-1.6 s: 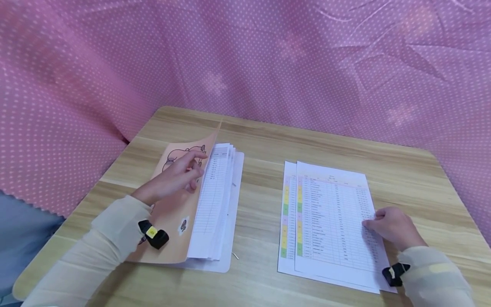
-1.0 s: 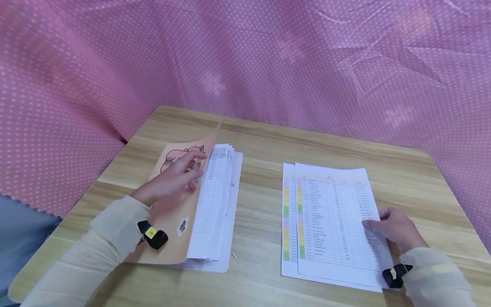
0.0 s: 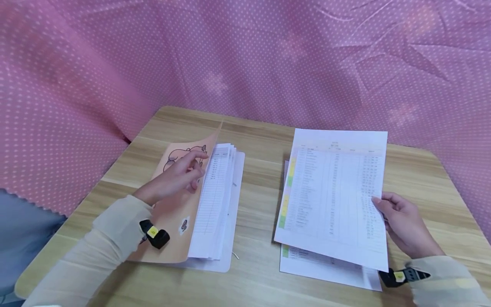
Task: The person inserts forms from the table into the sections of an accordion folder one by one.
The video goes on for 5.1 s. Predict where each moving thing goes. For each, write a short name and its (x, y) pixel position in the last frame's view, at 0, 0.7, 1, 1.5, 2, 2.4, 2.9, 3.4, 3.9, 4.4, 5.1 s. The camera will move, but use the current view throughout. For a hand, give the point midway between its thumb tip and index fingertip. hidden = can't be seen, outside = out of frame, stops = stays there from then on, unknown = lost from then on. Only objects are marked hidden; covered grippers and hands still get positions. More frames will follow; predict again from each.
printed form with colored margin: (335, 193) (301, 191) (286, 190) (263, 194) (243, 194) (228, 197) (219, 198) (218, 197) (220, 194) (218, 195) (213, 195)
right hand: (367, 195) (332, 191) (317, 189) (295, 188) (276, 186) (258, 190) (240, 191) (241, 189) (246, 187) (240, 189) (230, 187)

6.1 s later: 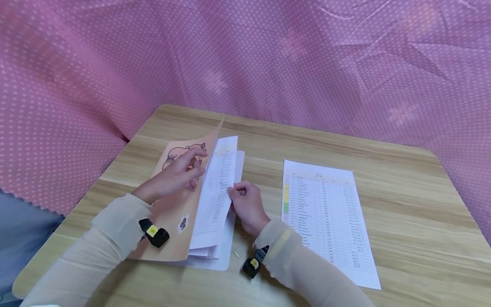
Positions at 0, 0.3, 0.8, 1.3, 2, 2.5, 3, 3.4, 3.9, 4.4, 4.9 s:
right hand: (226, 188) (221, 189) (216, 190) (212, 191) (253, 192) (310, 195) (348, 206) (353, 211) (354, 214) stops

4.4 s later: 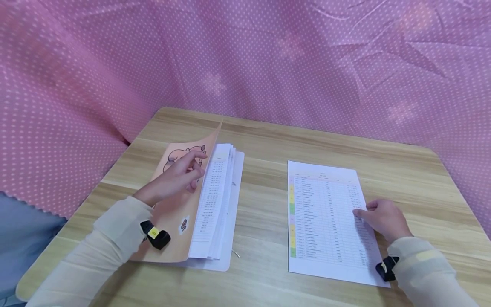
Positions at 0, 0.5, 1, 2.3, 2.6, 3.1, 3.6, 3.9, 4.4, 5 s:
printed form with colored margin: (331, 219) (330, 219) (322, 208) (271, 206) (263, 203) (249, 196) (235, 196) (231, 200) (229, 202) (227, 198)
right hand: (358, 212) (356, 213) (349, 197) (296, 189) (289, 187) (279, 182) (263, 181) (255, 184) (255, 190) (252, 188)

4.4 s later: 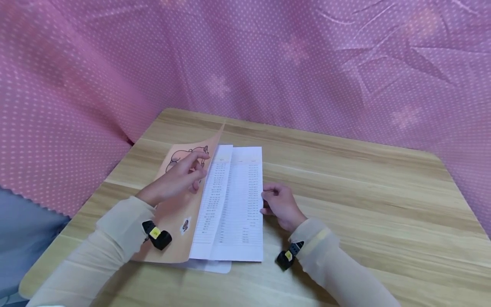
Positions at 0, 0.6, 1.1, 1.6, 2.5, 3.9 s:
left hand: (205, 164) (205, 163) (205, 163) (206, 163) (208, 163) (232, 189)
right hand: (258, 192) (255, 190) (239, 191) (229, 190) (224, 188) (254, 192)

